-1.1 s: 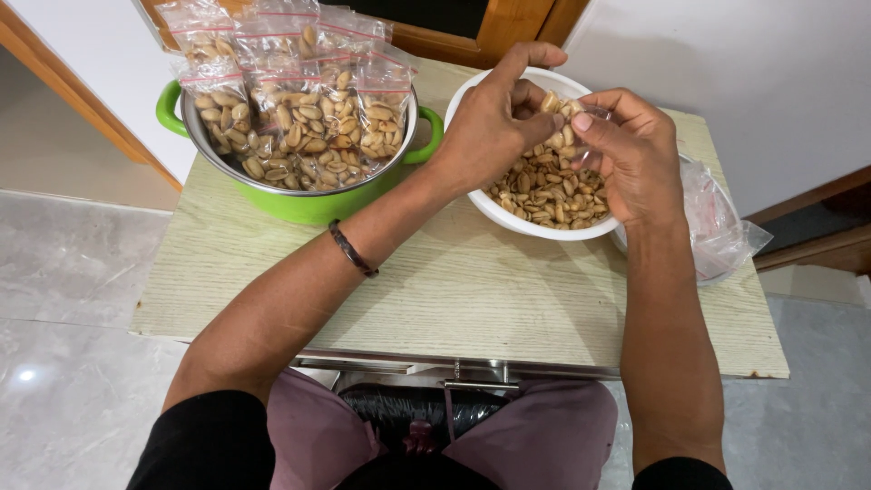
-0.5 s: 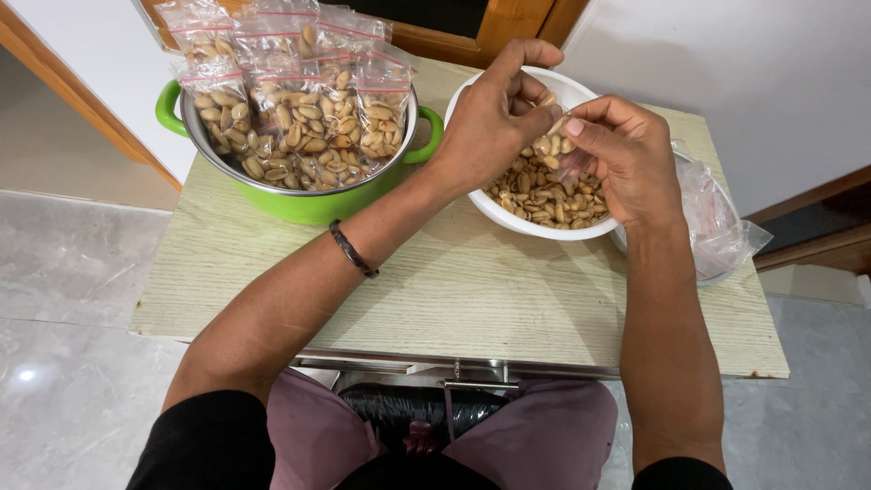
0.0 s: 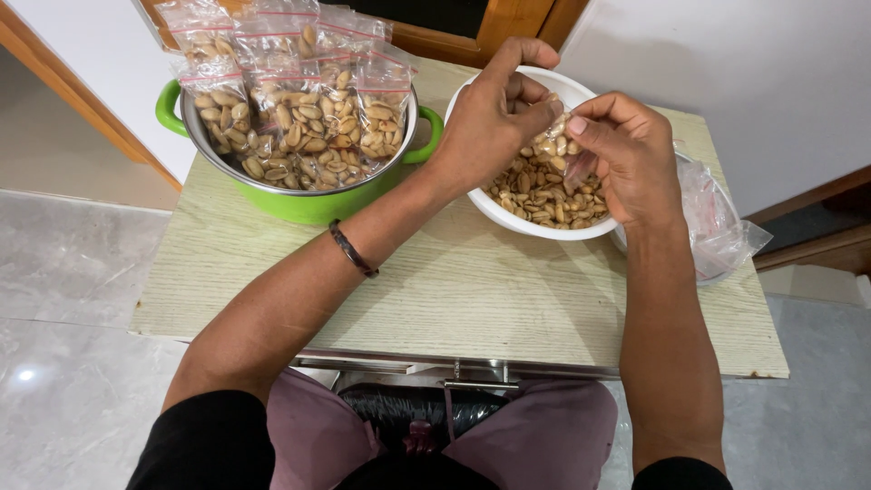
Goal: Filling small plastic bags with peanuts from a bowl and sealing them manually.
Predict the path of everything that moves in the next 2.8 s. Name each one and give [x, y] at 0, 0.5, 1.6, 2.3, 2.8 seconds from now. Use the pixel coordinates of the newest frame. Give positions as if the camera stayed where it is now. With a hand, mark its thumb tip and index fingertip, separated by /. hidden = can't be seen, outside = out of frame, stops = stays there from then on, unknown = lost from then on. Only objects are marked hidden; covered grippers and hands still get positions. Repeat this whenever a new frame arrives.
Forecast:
left hand: [557, 107]/[555, 69] [555, 112]/[556, 70] [556, 121]/[557, 80] [554, 129]/[562, 84] [544, 121]/[554, 80]

